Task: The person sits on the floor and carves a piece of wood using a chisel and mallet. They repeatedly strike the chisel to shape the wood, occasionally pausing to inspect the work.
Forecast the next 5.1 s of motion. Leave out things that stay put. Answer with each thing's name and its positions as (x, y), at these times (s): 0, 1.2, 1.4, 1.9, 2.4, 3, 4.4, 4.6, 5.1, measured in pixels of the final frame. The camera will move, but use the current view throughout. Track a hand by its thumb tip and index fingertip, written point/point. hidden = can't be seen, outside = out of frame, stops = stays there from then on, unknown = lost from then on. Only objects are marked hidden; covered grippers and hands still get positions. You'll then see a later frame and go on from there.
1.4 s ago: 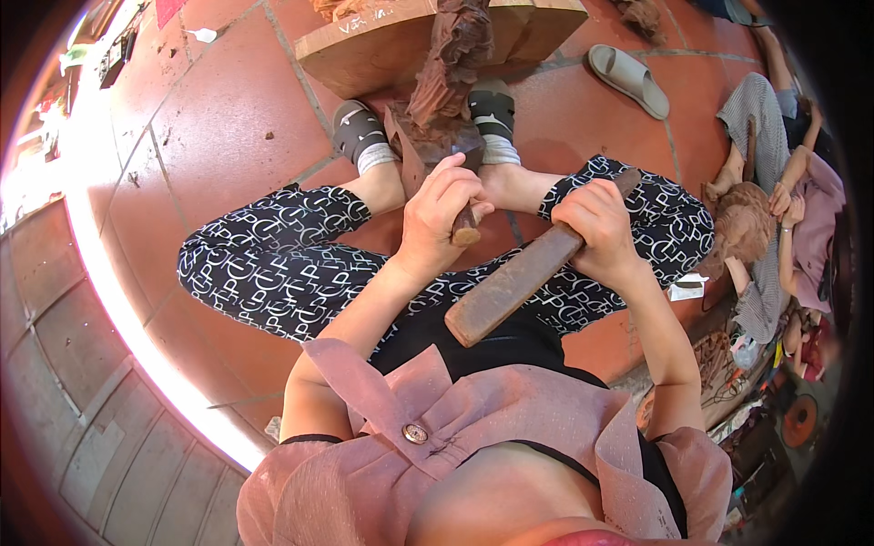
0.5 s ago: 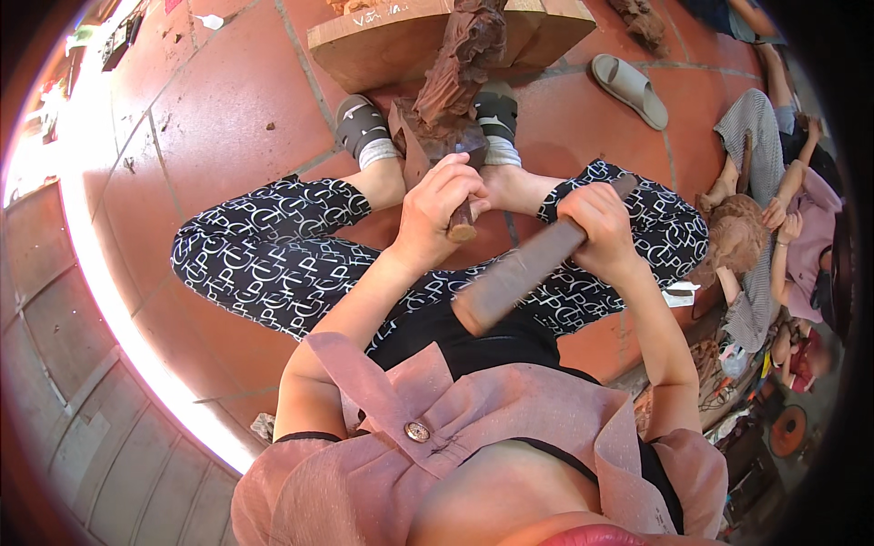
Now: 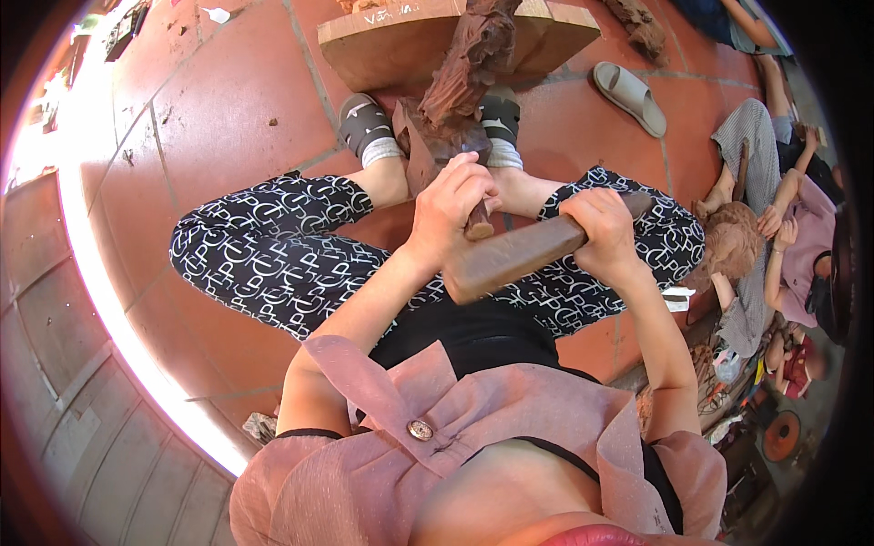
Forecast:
long wooden mallet: (541, 246) (672, 300) (682, 327) (592, 321) (663, 329) (569, 228) (565, 230) (572, 236) (565, 213)
carving chisel: (475, 213) (480, 245) (508, 265) (448, 134) (498, 170) (511, 209) (479, 196) (481, 195) (454, 197)
left hand: (490, 203)/(487, 190) (507, 242)/(511, 222) (530, 260)/(543, 242) (428, 162)/(445, 120) (499, 190)/(500, 170) (514, 221)/(517, 207) (485, 196)/(480, 186) (488, 196)/(480, 188) (472, 188)/(462, 185)
right hand: (574, 228)/(566, 215) (651, 288)/(683, 271) (685, 309)/(694, 300) (616, 279)/(608, 264) (678, 320)/(677, 300) (550, 276)/(572, 239) (591, 206)/(586, 188) (600, 214)/(592, 199) (596, 208)/(593, 193)

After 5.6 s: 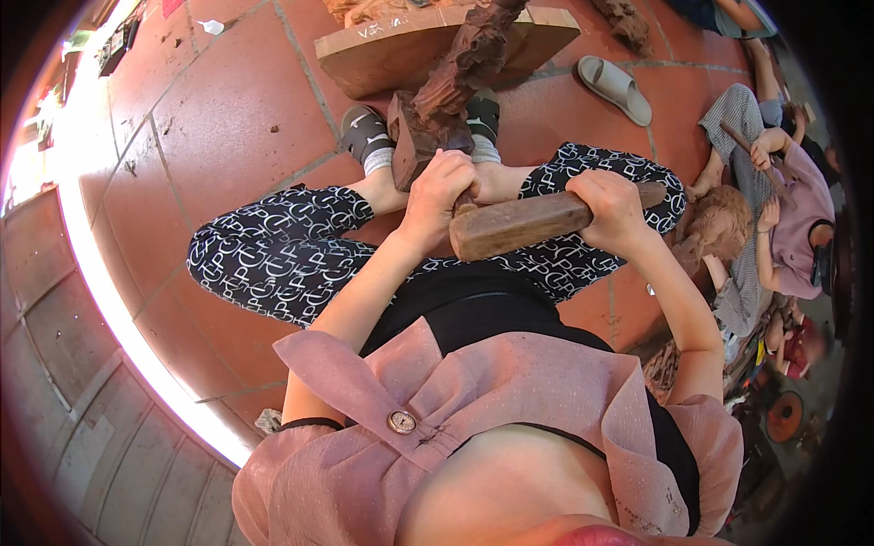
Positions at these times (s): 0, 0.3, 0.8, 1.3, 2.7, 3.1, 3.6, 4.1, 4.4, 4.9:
long wooden mallet: (549, 218) (541, 230) (538, 238) (532, 211) (529, 208) (529, 224) (528, 228) (529, 233) (533, 221) (615, 205)
carving chisel: (463, 199) (464, 211) (448, 199) (446, 190) (437, 188) (440, 195) (442, 202) (444, 196) (443, 190) (564, 156)
left hand: (476, 195)/(467, 190) (475, 206)/(469, 196) (464, 193)/(455, 188) (457, 189)/(449, 186) (451, 189)/(442, 184) (453, 190)/(446, 188) (456, 199)/(449, 193) (455, 192)/(451, 185) (456, 182)/(449, 181) (570, 180)/(563, 150)
right hand: (578, 207)/(573, 194) (571, 211)/(567, 198) (567, 216)/(564, 205) (567, 205)/(555, 187) (558, 208)/(550, 191) (566, 221)/(556, 203) (561, 228)/(553, 210) (562, 223)/(557, 209) (566, 219)/(558, 201) (605, 198)/(607, 172)

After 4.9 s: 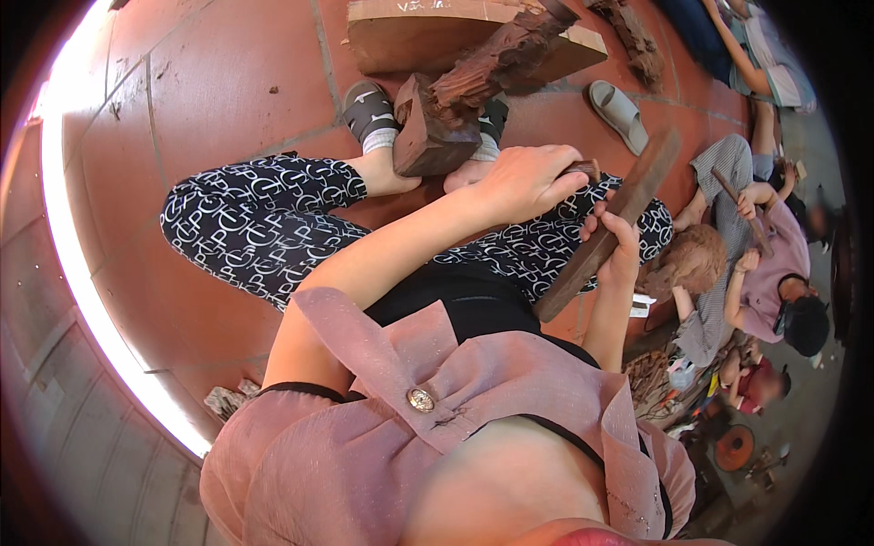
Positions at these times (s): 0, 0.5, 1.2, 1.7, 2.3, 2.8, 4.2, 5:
long wooden mallet: (610, 225) (591, 236) (595, 222) (598, 211) (572, 216) (528, 223) (568, 234) (560, 238)
carving chisel: (574, 171) (551, 130) (531, 116) (537, 130) (460, 198) (454, 153) (474, 206) (482, 201)
left hand: (574, 194)/(573, 164) (575, 143)/(574, 135) (569, 125)/(562, 112) (570, 141)/(569, 128) (461, 218)/(466, 212) (463, 216)/(472, 192) (484, 220)/(485, 211) (492, 211)/(492, 200)
right hand: (603, 216)/(608, 193) (588, 227)/(580, 204) (583, 224)/(582, 205) (579, 216)/(584, 194) (550, 235)/(560, 206) (562, 239)/(557, 208) (592, 224)/(588, 215) (585, 226)/(581, 214)

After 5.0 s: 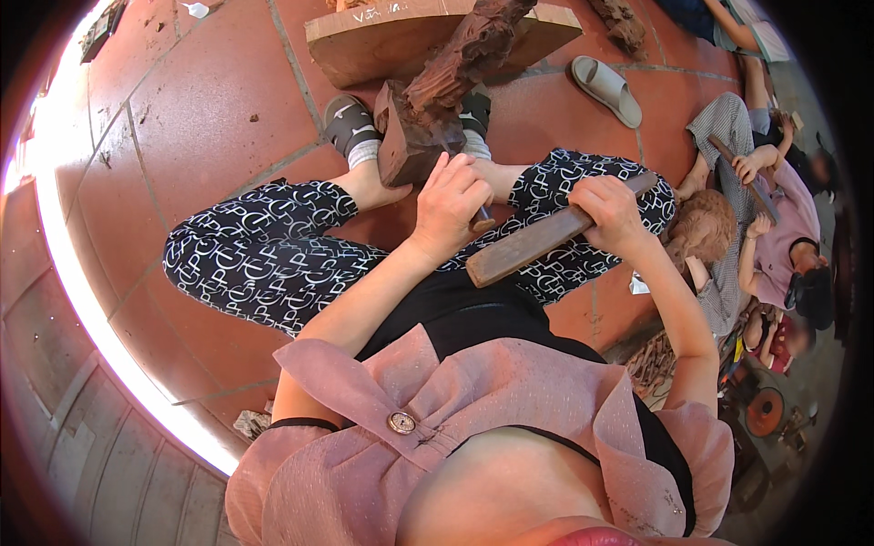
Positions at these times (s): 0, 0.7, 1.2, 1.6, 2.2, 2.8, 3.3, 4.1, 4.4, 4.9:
long wooden mallet: (557, 229) (561, 228) (563, 208) (563, 220) (557, 212) (565, 221) (552, 231) (543, 231) (539, 209) (536, 219)
carving chisel: (472, 202) (469, 199) (465, 192) (459, 197) (463, 197) (440, 200) (371, 148) (431, 198) (446, 192) (411, 203)
left hand: (484, 211)/(481, 200) (480, 210)/(480, 196) (472, 196)/(472, 187) (468, 202)/(468, 192) (471, 200)/(470, 189) (453, 196)/(449, 184) (390, 149)/(362, 138) (457, 189)/(443, 175) (470, 184)/(454, 176) (438, 189)/(425, 180)
right hand: (582, 213)/(575, 201) (585, 210)/(579, 198) (592, 205)/(582, 191) (591, 207)/(583, 195) (589, 209)/(579, 197) (592, 206)/(586, 195) (578, 221)/(569, 209) (571, 217)/(562, 207) (568, 207)/(559, 192) (569, 210)/(560, 195)

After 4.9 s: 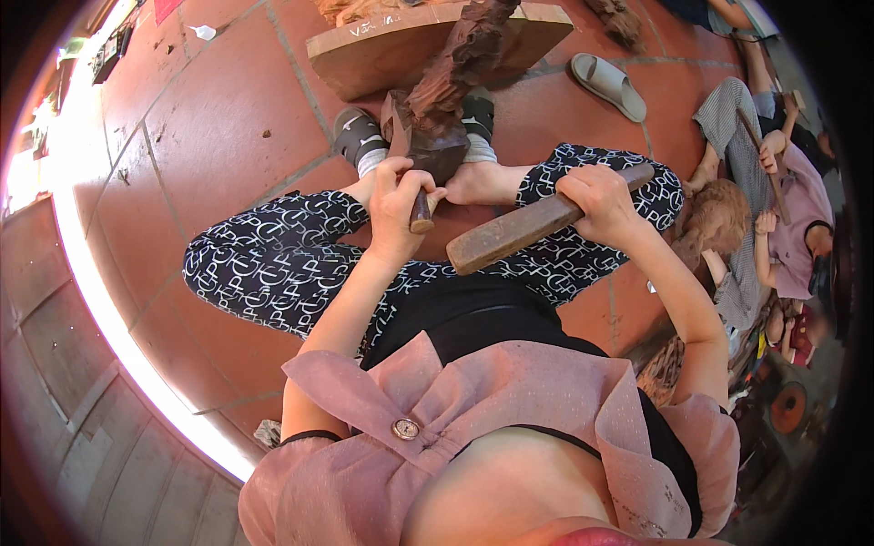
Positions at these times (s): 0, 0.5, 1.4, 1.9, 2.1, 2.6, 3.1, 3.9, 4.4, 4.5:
long wooden mallet: (544, 218) (536, 229) (528, 212) (529, 212) (534, 212) (532, 204) (537, 231) (528, 240) (520, 236) (519, 239)
carving chisel: (419, 207) (442, 205) (436, 200) (434, 196) (431, 192) (425, 188) (432, 200) (435, 194) (424, 197) (427, 195)
left hand: (446, 193)/(431, 185) (453, 192)/(450, 185) (455, 188)/(444, 180) (455, 186)/(444, 181) (453, 185)/(442, 179) (443, 181)/(435, 175) (453, 184)/(438, 177) stops
right hand: (576, 207)/(565, 192) (570, 215)/(565, 205) (552, 213)/(543, 196) (554, 213)/(542, 195) (557, 210)/(548, 195) (555, 212)/(547, 193) (572, 227)/(558, 210) (560, 222)/(551, 205) (553, 219)/(542, 199) (553, 219)/(542, 200)

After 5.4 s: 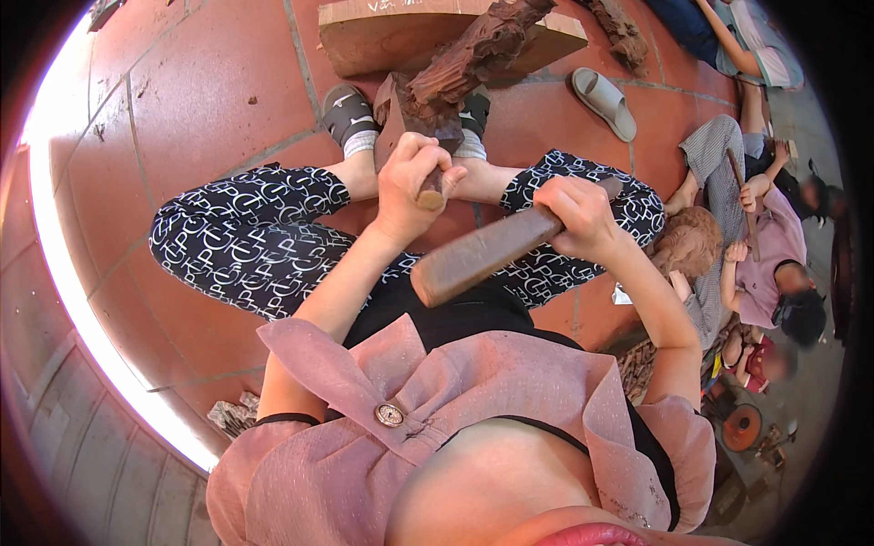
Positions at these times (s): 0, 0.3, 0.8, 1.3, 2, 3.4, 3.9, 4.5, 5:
long wooden mallet: (513, 239) (517, 239) (503, 230) (504, 244) (503, 240) (497, 243) (499, 245) (530, 245) (642, 266)
carving chisel: (432, 184) (430, 181) (395, 195) (422, 192) (426, 183) (417, 185) (426, 202) (394, 170) (351, 137)
left hand: (459, 173)/(443, 164) (459, 171)/(442, 165) (426, 180)/(413, 168) (452, 181)/(441, 165) (452, 168)/(442, 161) (445, 175)/(437, 165) (446, 185)/(443, 173) (421, 165)/(411, 154) (373, 120)/(371, 110)
right hand: (544, 217)/(540, 198) (550, 214)/(545, 198) (543, 224)/(539, 206) (539, 232)/(536, 214) (539, 222)/(533, 203) (536, 235)/(529, 213) (530, 237)/(522, 217) (542, 256)/(557, 237) (614, 267)/(643, 259)

